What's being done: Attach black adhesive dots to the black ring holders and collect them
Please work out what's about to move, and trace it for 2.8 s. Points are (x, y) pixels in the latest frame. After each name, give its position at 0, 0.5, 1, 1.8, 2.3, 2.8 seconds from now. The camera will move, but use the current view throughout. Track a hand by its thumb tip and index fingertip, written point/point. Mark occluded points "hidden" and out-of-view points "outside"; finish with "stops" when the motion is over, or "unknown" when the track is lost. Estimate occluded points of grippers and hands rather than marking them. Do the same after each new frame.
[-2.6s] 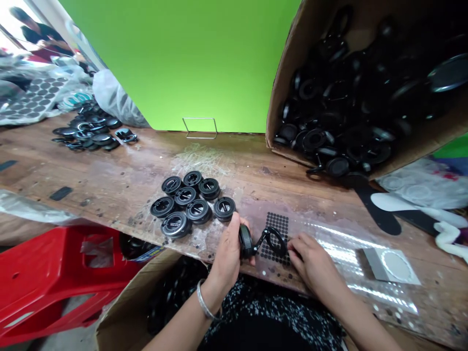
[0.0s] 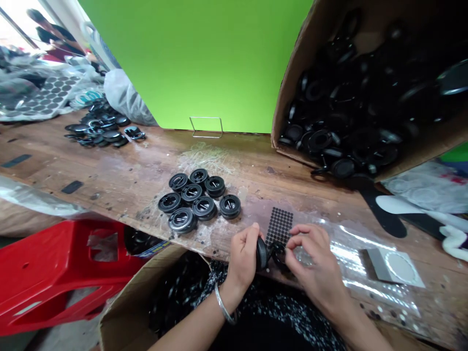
black ring holder: (266, 253) (262, 251) (242, 245) hidden hidden hidden
left hand: (258, 223)/(262, 246) (251, 224)/(257, 241) (238, 256)/(236, 229) (235, 250)/(236, 235) unknown
right hand: (292, 245)/(291, 251) (282, 264)/(272, 248) (239, 248)/(238, 240) (231, 244)/(239, 232) (220, 240)/(232, 232) (216, 235)/(221, 233)

